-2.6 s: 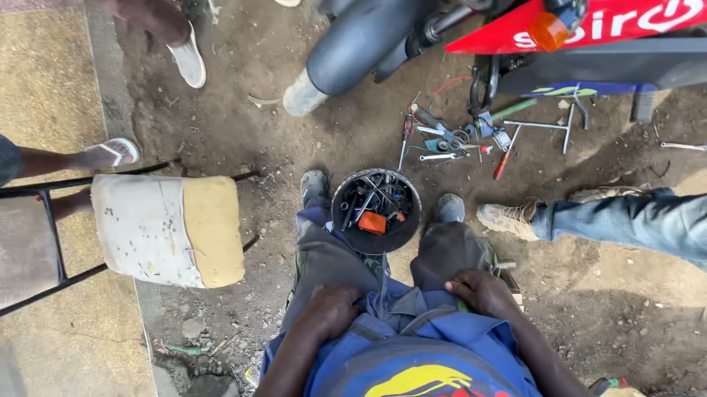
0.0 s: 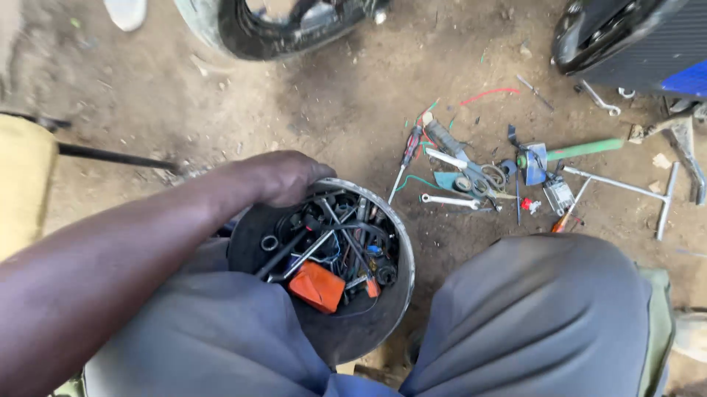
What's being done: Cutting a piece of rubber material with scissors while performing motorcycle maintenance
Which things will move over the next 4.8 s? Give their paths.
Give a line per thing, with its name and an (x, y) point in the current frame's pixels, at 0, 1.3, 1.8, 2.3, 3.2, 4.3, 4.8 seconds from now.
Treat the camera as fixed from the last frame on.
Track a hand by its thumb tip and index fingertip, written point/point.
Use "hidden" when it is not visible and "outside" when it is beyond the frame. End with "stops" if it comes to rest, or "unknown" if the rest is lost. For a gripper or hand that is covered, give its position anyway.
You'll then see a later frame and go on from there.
round dark tool bucket: (323, 270) (243, 356) (178, 389) (172, 366) (191, 364) (187, 348) (193, 340)
small orange bottle with blue cap: (317, 287) (317, 287) (317, 287) (321, 293) (279, 315) (225, 368) (177, 389)
left hand: (301, 188)/(329, 182) (222, 292)/(226, 258) (176, 296)/(173, 276) (172, 294)/(168, 274) (190, 293)/(180, 285) (199, 299)/(190, 263) (200, 289)/(192, 267)

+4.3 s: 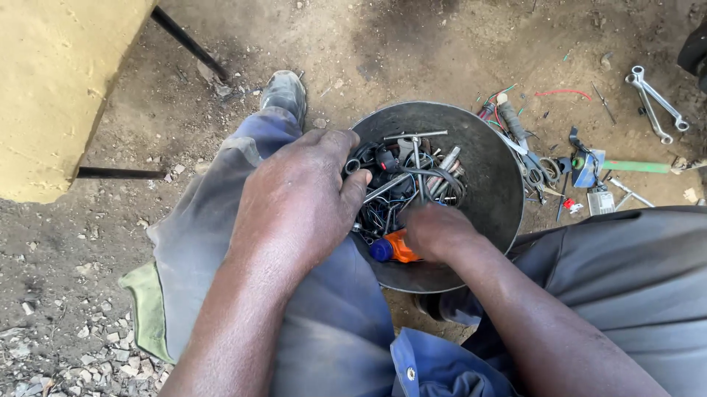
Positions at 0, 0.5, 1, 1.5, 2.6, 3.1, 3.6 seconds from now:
metal T-handle wrench: (418, 161) (418, 161) (434, 193) (435, 185) (428, 166) stops
long silver ring spanner: (387, 186) (387, 186) (397, 233) (397, 227) hidden (417, 192) (417, 192)
left hand: (364, 177)/(353, 141) (363, 169)/(350, 147) (384, 167)/(365, 153) (377, 174)/(355, 165) (367, 172)/(348, 158) (368, 176)/(348, 164) (372, 174)/(351, 165)
right hand: (411, 237)/(411, 231) (416, 192)/(397, 159) (446, 248)/(420, 208) (440, 251)/(416, 209) (399, 223)/(384, 214) (409, 252)/(394, 240) (400, 226)/(383, 207)

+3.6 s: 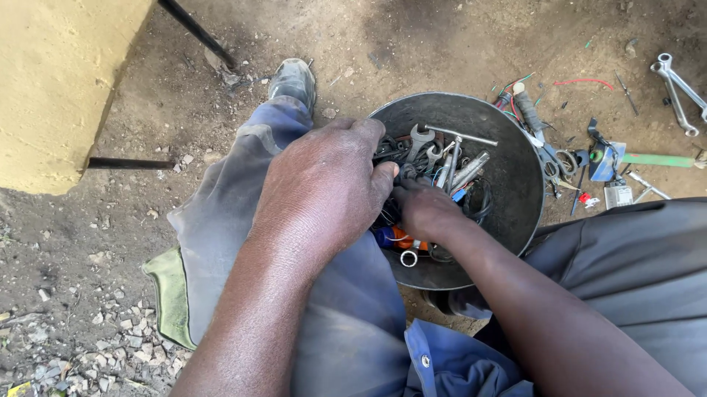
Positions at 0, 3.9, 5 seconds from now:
round dark tool bucket: (451, 191) (434, 201) (434, 201)
grey-handled scissors: (551, 156) (453, 123) outside
left hand: (390, 172)/(368, 162) (484, 382)/(523, 260) (435, 216)/(435, 190)
right hand: (413, 223)/(395, 203) (488, 131)/(442, 103) outside/(694, 180)

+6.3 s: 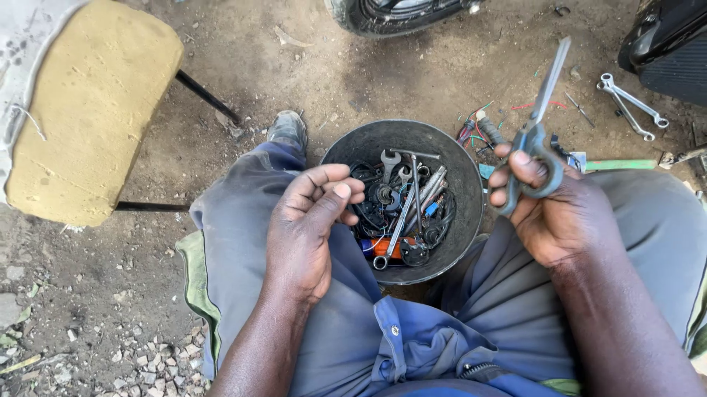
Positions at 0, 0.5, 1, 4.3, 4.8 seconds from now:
grey-handled scissors: (535, 135) (583, 153) (613, 269) (697, 320) (699, 318)
left hand: (345, 189)/(346, 172) (317, 193)/(366, 144) (394, 231)/(411, 192) unknown
right hand: (515, 161)/(503, 151) (557, 202)/(614, 154) (628, 328)/(633, 286) (674, 368)/outside (675, 367)/(705, 353)

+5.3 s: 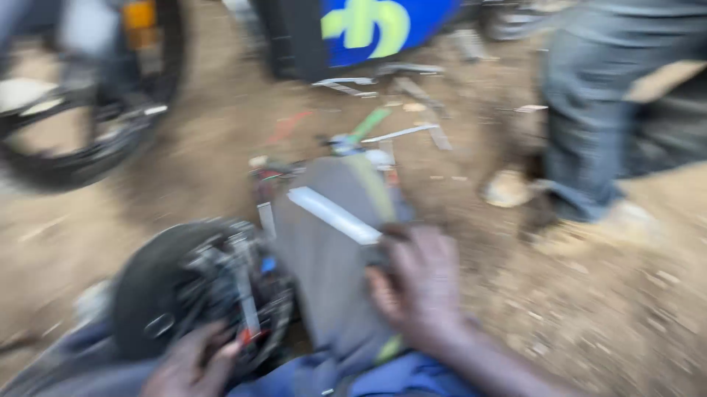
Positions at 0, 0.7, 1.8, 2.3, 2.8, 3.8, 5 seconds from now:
grey-handled scissors: (359, 233) (346, 226) (341, 216) (350, 209) (298, 233) hidden (320, 243)
grey rubber piece: hidden hidden hidden hidden hidden outside (155, 284)
left hand: (235, 345)/(223, 322) (204, 373)/(197, 349) outside/(74, 394) outside outside/(21, 396) (76, 350)/(119, 323) (155, 378)/(165, 350)
right hand: (370, 273)/(377, 245) (361, 248)/(365, 228) (356, 238)/(359, 214) (367, 229)/(369, 208) (305, 257)/(302, 228) outside (166, 293)/(165, 276)

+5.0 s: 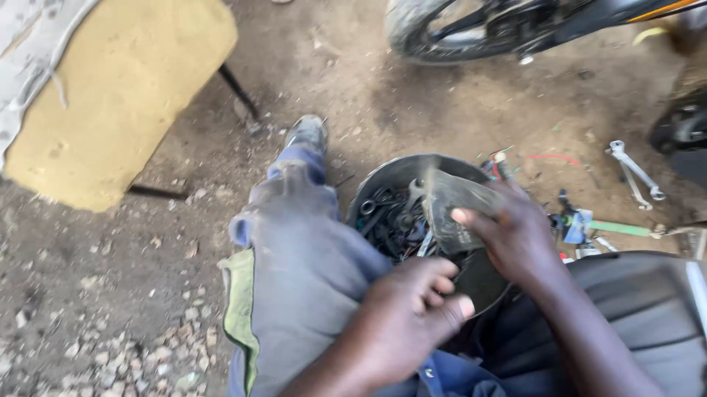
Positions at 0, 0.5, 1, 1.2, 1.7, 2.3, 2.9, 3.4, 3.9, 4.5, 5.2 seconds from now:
grey-handled scissors: (697, 289) (697, 289) (697, 289) (697, 289) outside outside outside outside (605, 278) (521, 343) (525, 343)
grey rubber piece: (458, 210) (469, 312) (546, 342) (525, 325) (476, 261) (499, 324) (573, 339) (538, 309) (425, 241) (440, 228) (441, 237)
left hand: (467, 305)/(454, 277) (460, 282)/(460, 253) outside/(523, 291) (497, 325)/(494, 322) (462, 256)/(470, 256) (477, 275)/(488, 283) (529, 266)/(500, 268) outside/(554, 292) (466, 256)/(453, 239) (489, 253)/(467, 246) (482, 256)/(482, 264)
right hand: (457, 223)/(465, 210) (498, 353)/(481, 339) (560, 347)/(523, 319) (569, 317)/(566, 300) outside outside (626, 329)/(655, 273) (635, 309)/(669, 260) (532, 324)/(544, 269) (492, 381)/(482, 327) (493, 377)/(485, 319)

